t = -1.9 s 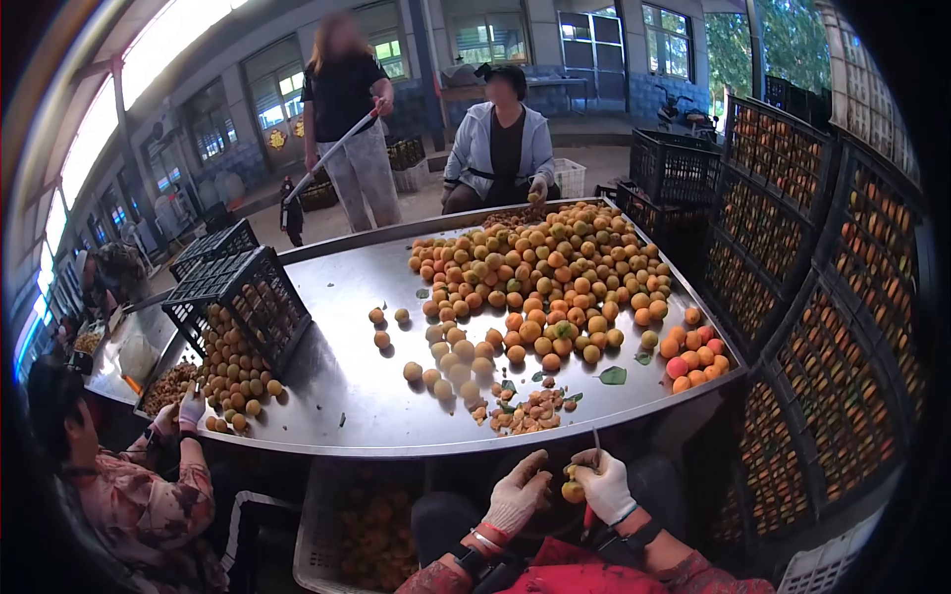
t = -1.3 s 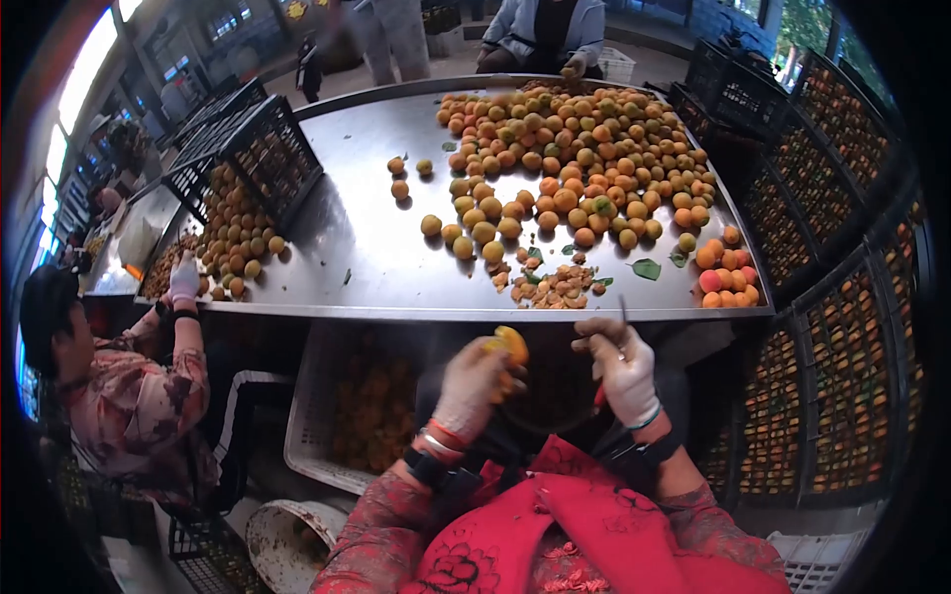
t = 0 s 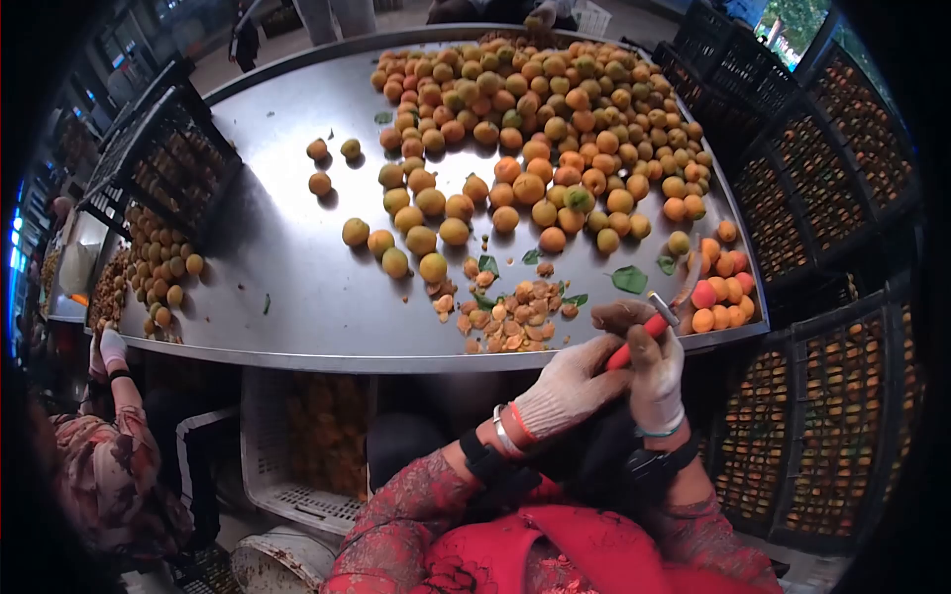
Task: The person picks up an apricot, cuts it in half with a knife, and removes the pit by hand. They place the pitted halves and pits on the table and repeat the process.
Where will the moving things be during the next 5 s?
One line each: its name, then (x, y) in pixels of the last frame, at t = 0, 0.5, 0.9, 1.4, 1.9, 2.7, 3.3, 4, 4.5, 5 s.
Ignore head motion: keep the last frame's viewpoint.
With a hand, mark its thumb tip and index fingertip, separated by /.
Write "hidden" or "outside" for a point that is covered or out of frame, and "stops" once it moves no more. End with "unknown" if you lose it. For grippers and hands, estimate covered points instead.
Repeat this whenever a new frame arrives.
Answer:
red-handled curved knife: (658, 318) (396, 219) (420, 224) (467, 234) (525, 261) (554, 310) (472, 241) (383, 235) (384, 234) (417, 232)
pile of apricot pits and scraps: (513, 315) (513, 315) (494, 311) (500, 323) (506, 333) (505, 385) hidden hidden hidden hidden
left hand: (626, 374)/(623, 365) (424, 264)/(429, 263) (427, 269)/(434, 272) (455, 278)/(460, 285) (502, 296)/(496, 310) (511, 346)/(515, 358) (453, 291)/(466, 307) (407, 276)/(426, 284) (412, 277)/(428, 285) (439, 281)/(452, 287)
right hand: (643, 331)/(617, 306) (568, 279)/(573, 256) (505, 272)/(508, 258) (532, 288)/(530, 274) (512, 308)/(520, 314) (534, 405)/(533, 386) (489, 339)/(497, 326) (495, 374)/(501, 371) (451, 350)/(448, 336) (480, 394)/(497, 387)

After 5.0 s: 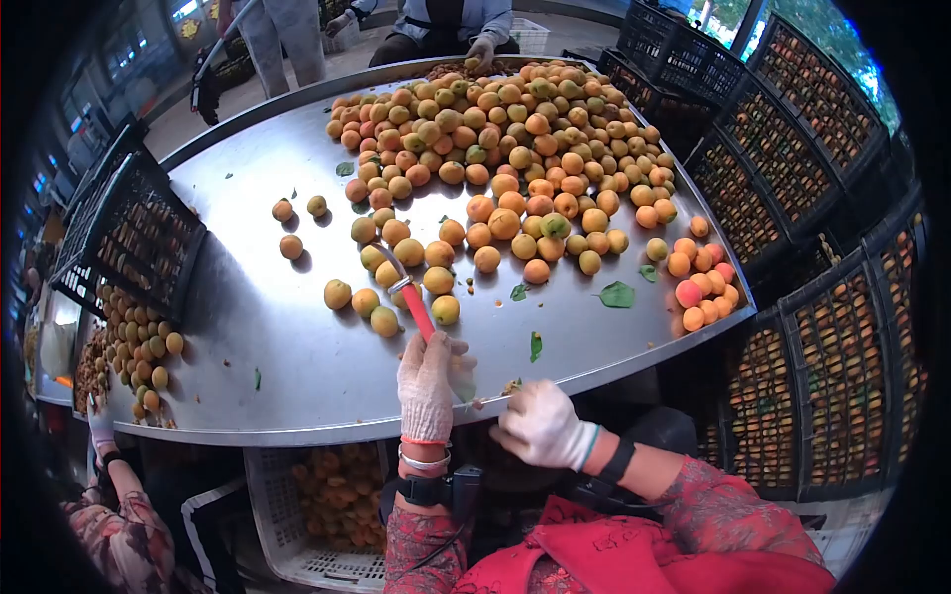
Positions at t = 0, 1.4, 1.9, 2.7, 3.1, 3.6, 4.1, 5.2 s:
red-handled curved knife: (406, 290) (442, 275) (448, 276) (447, 279) (440, 276) (347, 293) (321, 312) (313, 326)
left hand: (438, 336)/(450, 339) (461, 319)/(468, 320) (463, 318)/(472, 321) (458, 325)/(467, 326) (451, 323)/(461, 325) (379, 333)/(390, 328) (360, 335)/(372, 327) (355, 337)/(360, 328)
right hand: (498, 439)/(514, 429) (635, 214)/(640, 201) (602, 217)/(614, 201) (597, 224)/(596, 213) (478, 206)/(485, 192) (492, 274)/(500, 266) (330, 217)/(319, 191) (383, 190)/(382, 172)

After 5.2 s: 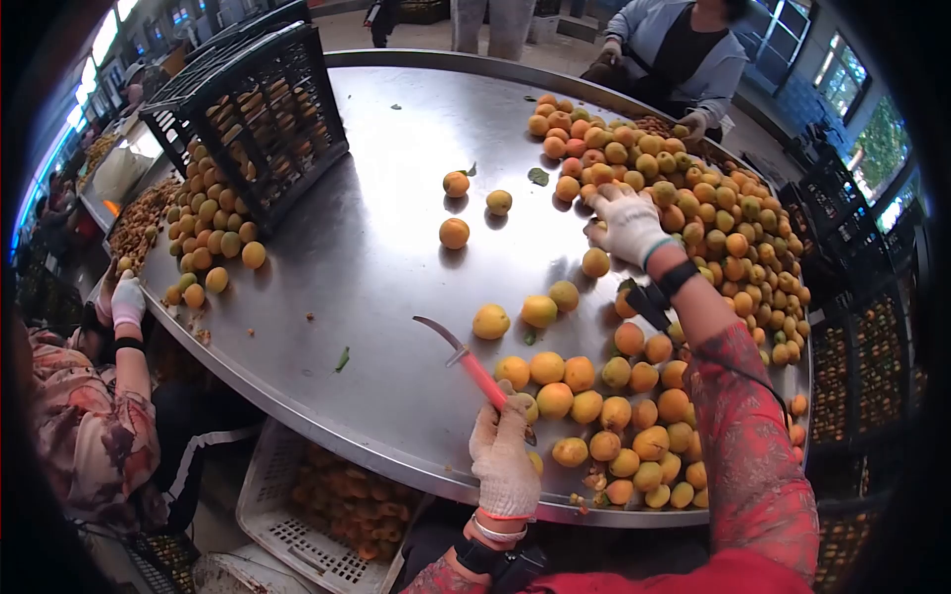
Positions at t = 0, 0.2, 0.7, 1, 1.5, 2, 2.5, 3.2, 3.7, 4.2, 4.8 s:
red-handled curved knife: (464, 359) (468, 357) (451, 369) (448, 363) (415, 379) (421, 368) (503, 362) (540, 346) (713, 521) (707, 554) (713, 573)
round orange apricot: (453, 233) (453, 233) (453, 233) (453, 233) (498, 240) (497, 318) (581, 349) (598, 334) (598, 334) hidden hidden
small orange apricot: (455, 184) (455, 184) (455, 184) (449, 189) (454, 222) (497, 282) (606, 322) (615, 309) stops
small yellow-green apricot: (498, 202) (498, 202) (498, 201) (519, 219) (555, 250) (590, 282) stops
left hand: (515, 403)/(517, 389) (516, 398)/(517, 387) (500, 411)/(505, 397) (491, 402)/(507, 395) (473, 412)/(483, 401) (481, 398)/(489, 393) (544, 400)/(547, 392) (573, 405)/(572, 407) (675, 565)/(669, 557) (644, 506)/(628, 496) (667, 540)/(667, 511)
right hand: (591, 237)/(596, 214) (595, 232)/(602, 223) (504, 217)/(512, 195) (434, 214)/(442, 178) (451, 237)/(458, 205) (492, 334)/(499, 308) (575, 366)/(598, 345) (702, 355)/(696, 343) (705, 521)/(693, 506) (692, 553)/(693, 552) (698, 573)/(698, 572)

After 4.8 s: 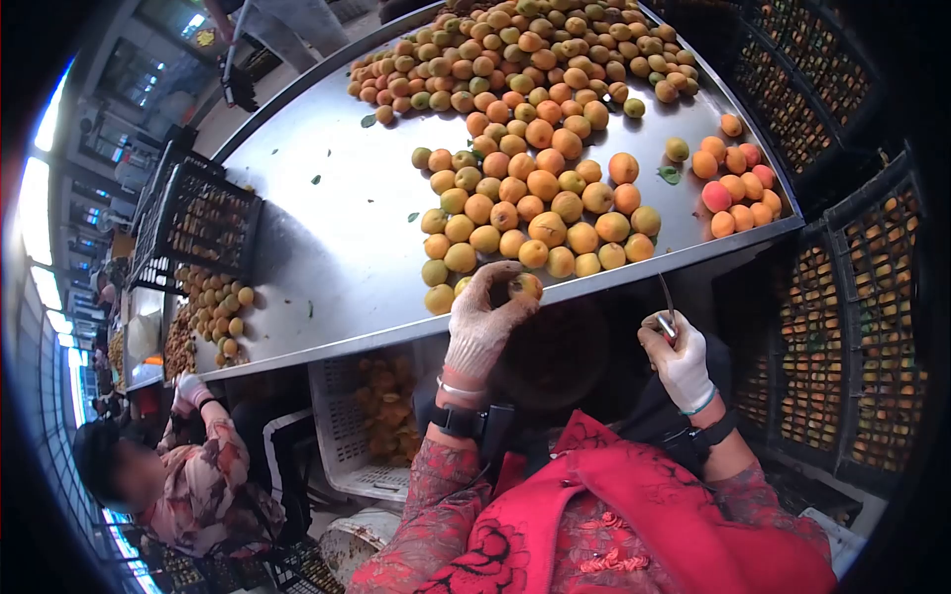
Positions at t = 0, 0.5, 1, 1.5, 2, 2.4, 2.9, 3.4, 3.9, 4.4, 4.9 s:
red-handled curved knife: (669, 328) (605, 371) (622, 436) (596, 440) (584, 431) (583, 430) (575, 435) (565, 424) (564, 422) (567, 420) (558, 414)
blushed orange apricot: (525, 288) (564, 347) (546, 370) (552, 374) (550, 367) (543, 364) (532, 370) (528, 371) (525, 370) (531, 368) (532, 358)
left hand: (532, 297)/(519, 271) (565, 399)/(552, 348) (543, 454)/(531, 379) (553, 453)/(536, 401) (556, 440)/(533, 396) (549, 435)/(528, 393) (536, 431)/(516, 392) (537, 433)/(518, 391) (534, 430)/(514, 391) (538, 421)/(521, 391) (517, 410)/(527, 381)
right hand: (643, 333)/(645, 332) (575, 394)/(574, 376) (605, 463)/(592, 432) (581, 461)/(580, 441) (562, 454)/(572, 430) (561, 450)/(573, 429) (556, 457)/(577, 440) (547, 446)/(569, 430) (547, 444)/(567, 429) (545, 442)/(560, 427) (536, 434)/(552, 417)

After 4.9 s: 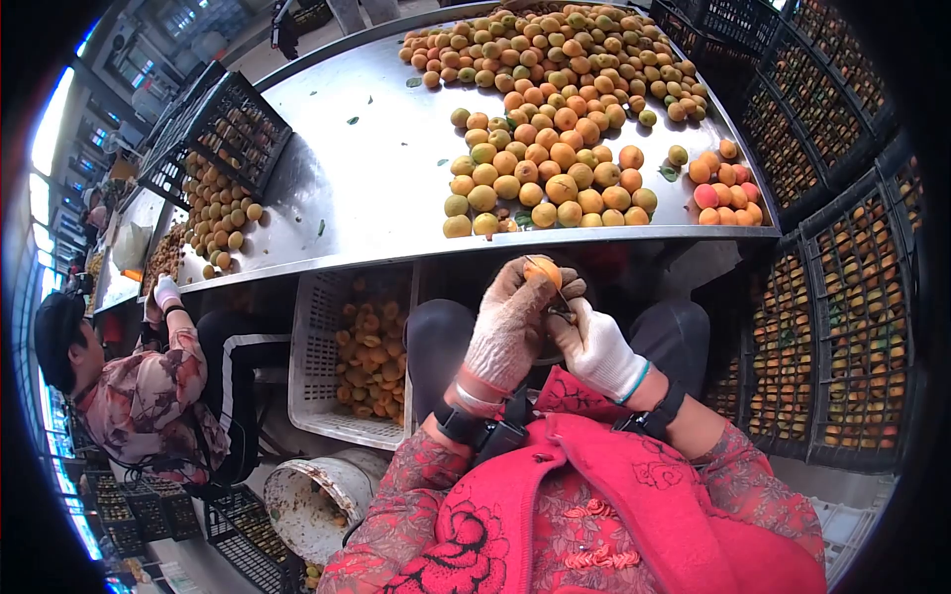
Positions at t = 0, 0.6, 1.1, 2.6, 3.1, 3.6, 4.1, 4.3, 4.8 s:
red-handled curved knife: (568, 309) (566, 301) (572, 299) (588, 299) (605, 294) (605, 289) (610, 289) (615, 288) (619, 295)
blushed orange apricot: (542, 273) (536, 265) (546, 265) (566, 285) (569, 285) (576, 278) (583, 277) (589, 274) (598, 283)
left hand: (541, 278)/(548, 264) (518, 254)/(546, 253) (520, 252)/(556, 262) (560, 305)/(565, 278) (569, 317)/(563, 268) (567, 316)/(560, 271) (568, 310)/(559, 273) (567, 309)/(569, 279) (576, 321)/(587, 295)
right hand: (547, 324)/(560, 316) (548, 314)/(566, 300) (557, 313)/(560, 299) (572, 310)/(564, 272) (588, 277)/(575, 284) (573, 291)/(574, 273) (575, 292)/(579, 276) (577, 296)/(581, 277) (584, 316)/(585, 283)

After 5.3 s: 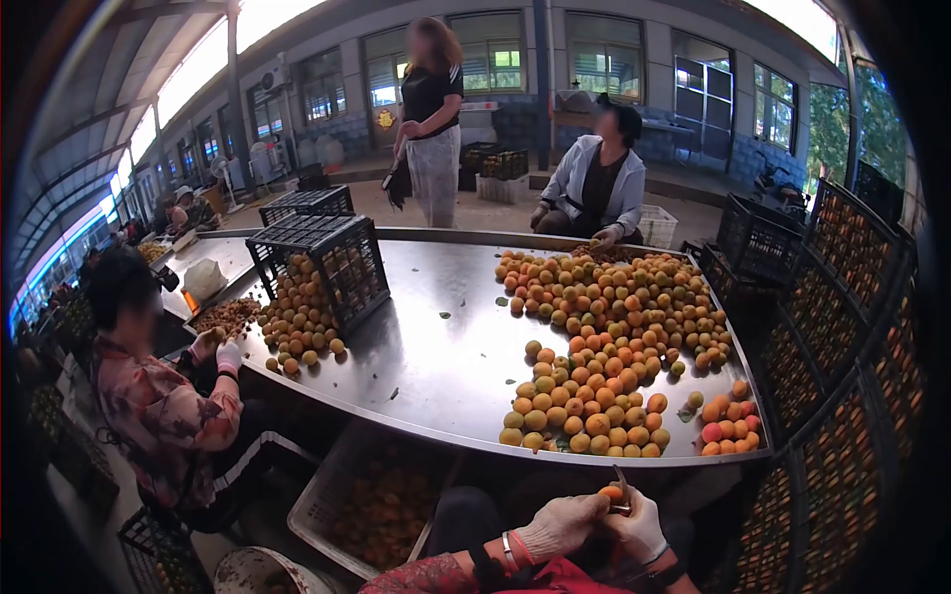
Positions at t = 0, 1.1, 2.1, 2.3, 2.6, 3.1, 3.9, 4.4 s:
red-handled curved knife: (623, 508) hidden (608, 492) (618, 490) (618, 498) (602, 509) (676, 478) (663, 453)
blushed orange apricot: (611, 496) (587, 489) (589, 489) (595, 481) (563, 498) (449, 457) hidden hidden
left hand: (595, 520)/(605, 506) (591, 490)/(592, 479) (588, 503)/(590, 477) (590, 499)/(593, 469) (564, 489)/(573, 475) (460, 459)/(460, 452) (594, 426)/(599, 413) (604, 430)/(606, 400)
right hand: (600, 517)/(605, 494) (592, 511)/(597, 474) (586, 494)/(584, 488) (604, 481)/(592, 484) (610, 470)/(600, 479) (590, 499)/(577, 501) (676, 473)/(659, 490) (659, 451)/(649, 466)

